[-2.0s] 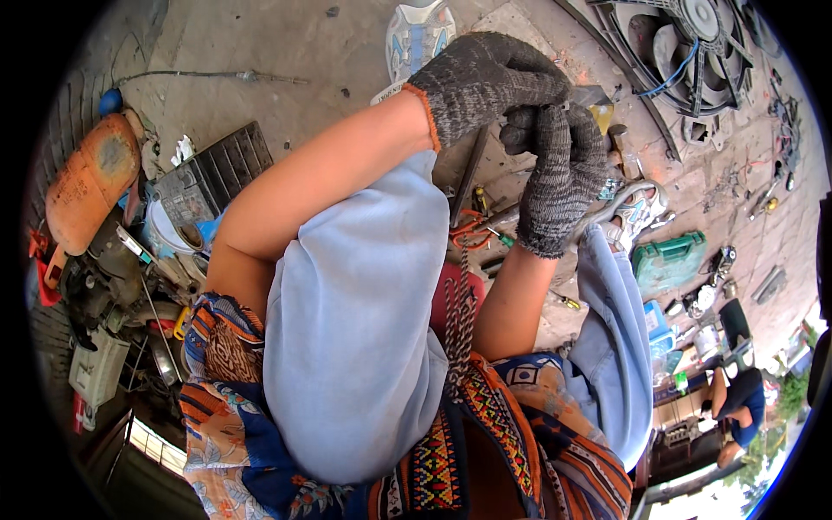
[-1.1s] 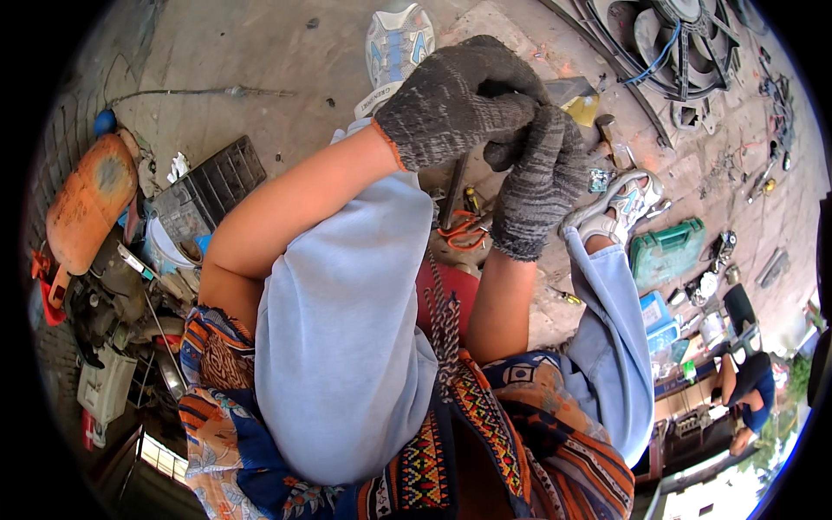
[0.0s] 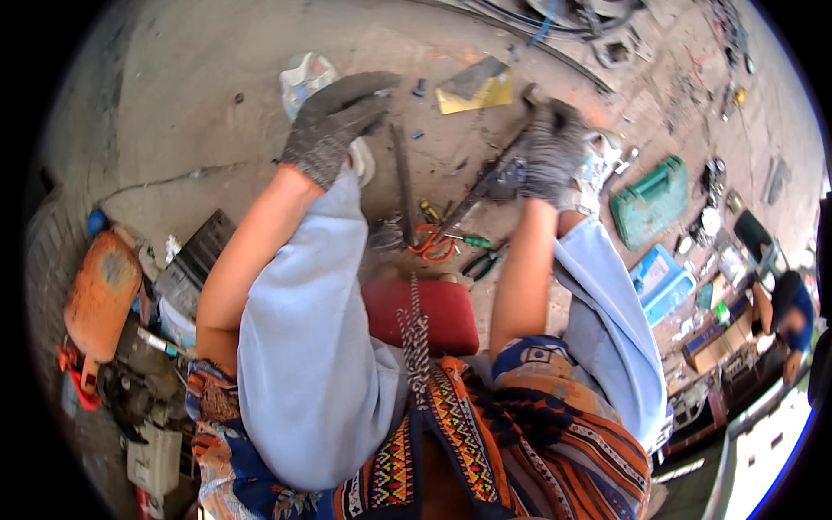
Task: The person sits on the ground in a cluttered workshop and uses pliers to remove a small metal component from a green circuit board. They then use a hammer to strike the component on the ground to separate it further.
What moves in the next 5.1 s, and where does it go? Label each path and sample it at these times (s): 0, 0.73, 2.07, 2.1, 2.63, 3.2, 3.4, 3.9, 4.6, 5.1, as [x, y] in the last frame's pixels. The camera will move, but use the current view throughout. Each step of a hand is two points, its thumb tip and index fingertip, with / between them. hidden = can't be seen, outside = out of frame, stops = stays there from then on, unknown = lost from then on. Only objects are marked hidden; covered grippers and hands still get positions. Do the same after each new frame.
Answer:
small metal component: hidden [405, 86] hidden hidden hidden hidden hidden hidden hidden [395, 64]
dark-handled flat screwdriver: hidden hidden [406, 131] [407, 132] [396, 151] [388, 138] [389, 135] [387, 134] [387, 139] [411, 124]
left hand: [381, 102]/[391, 83] [397, 106]/[395, 87] [399, 68]/[393, 66] [399, 68]/[393, 66] [396, 65]/[389, 63] [396, 65]/[391, 64] [396, 64]/[387, 62] [396, 62]/[387, 61] [398, 66]/[389, 63] [388, 63]/[391, 67]
right hand: [546, 107]/[554, 108] [579, 126]/[590, 122] [407, 105]/[404, 102] [405, 105]/[400, 104] [397, 102]/[395, 103] [392, 99]/[397, 100] [390, 98]/[395, 98] [390, 93]/[392, 94] [391, 96]/[392, 97] [412, 113]/[419, 103]

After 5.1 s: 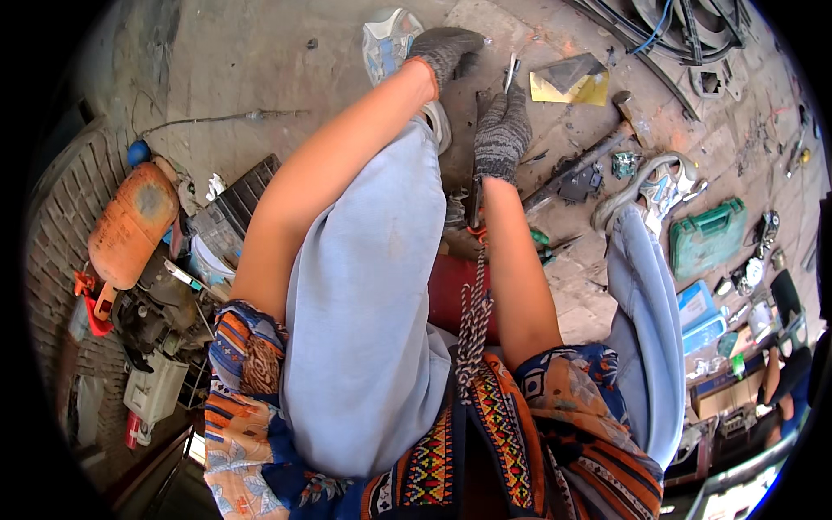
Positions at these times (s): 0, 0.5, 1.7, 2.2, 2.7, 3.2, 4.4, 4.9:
small metal component: [486, 40] hidden hidden hidden outside outside outside outside
dark-handled flat screwdriver: [501, 107] [477, 109] stops
left hand: [480, 38]/[481, 43] [449, 43]/[450, 43] [466, 35]/[468, 36] [438, 43]/[449, 43] outside outside outside [446, 519]/outside
right hand: [499, 95]/[506, 86] [466, 160]/[475, 152] [533, 192]/[545, 196] [532, 168]/[537, 166] outside outside outside outside

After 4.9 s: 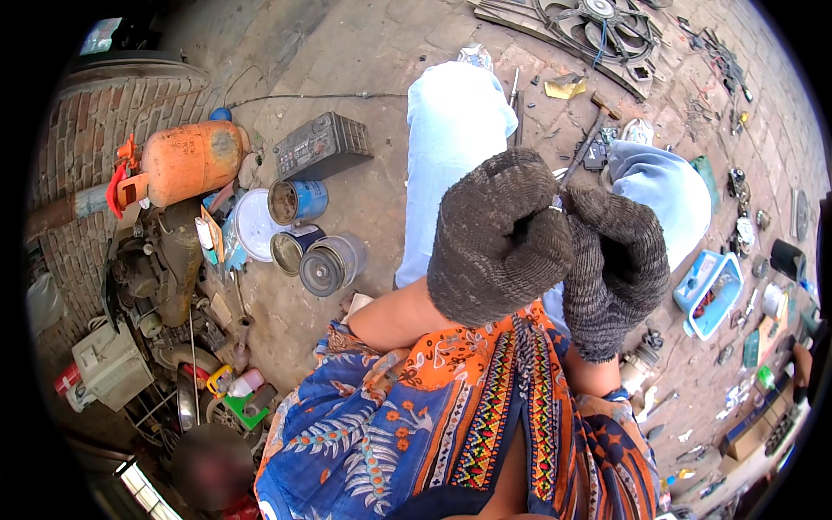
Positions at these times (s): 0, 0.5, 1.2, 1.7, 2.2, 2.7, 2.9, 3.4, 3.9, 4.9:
small metal component: [556, 203] [563, 212] [563, 217] [565, 221] [566, 220] [567, 221] [565, 219] [568, 218] [572, 217] [564, 214]
left hand: [558, 232]/[552, 189] [564, 245]/[558, 191] [561, 250]/[555, 199] [557, 243]/[560, 202] [562, 241]/[563, 207] [559, 241]/[561, 203] [557, 246]/[559, 204] [562, 244]/[561, 203] [563, 245]/[564, 201] [558, 243]/[560, 195]
right hand: [568, 224]/[579, 202] [574, 234]/[590, 209] [574, 236]/[585, 219] [581, 240]/[594, 220] [576, 237]/[593, 218] [575, 239]/[591, 218] [576, 238]/[594, 215] [577, 239]/[593, 214] [576, 237]/[596, 217] [567, 237]/[589, 213]

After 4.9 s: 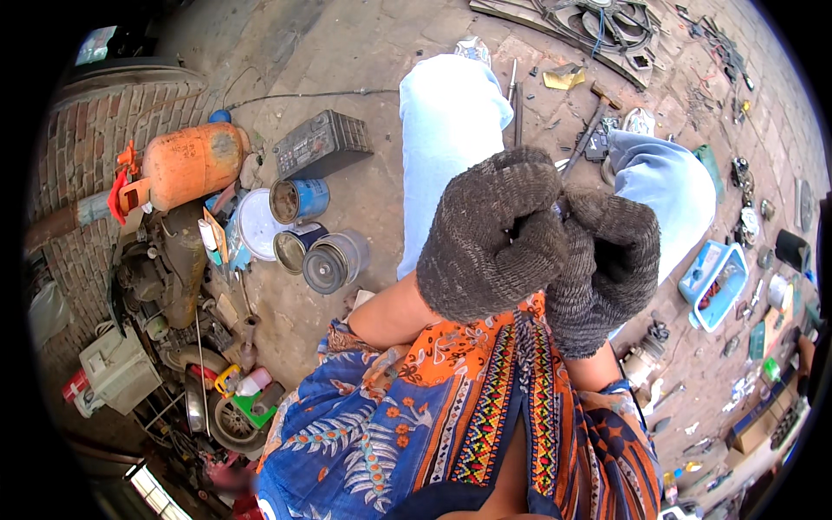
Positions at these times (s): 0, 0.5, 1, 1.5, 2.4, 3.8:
small metal component: [556, 208] [555, 216] [562, 222] [565, 221] [572, 220] [570, 211]
left hand: [551, 237]/[551, 189] [554, 246]/[556, 198] [554, 249]/[553, 204] [550, 251]/[547, 218] [567, 243]/[561, 223] [560, 235]/[558, 202]
right hand: [560, 232]/[581, 207] [563, 237]/[580, 217] [574, 243]/[592, 219] [559, 251]/[574, 225] [578, 238]/[595, 217] [601, 229]/[616, 207]

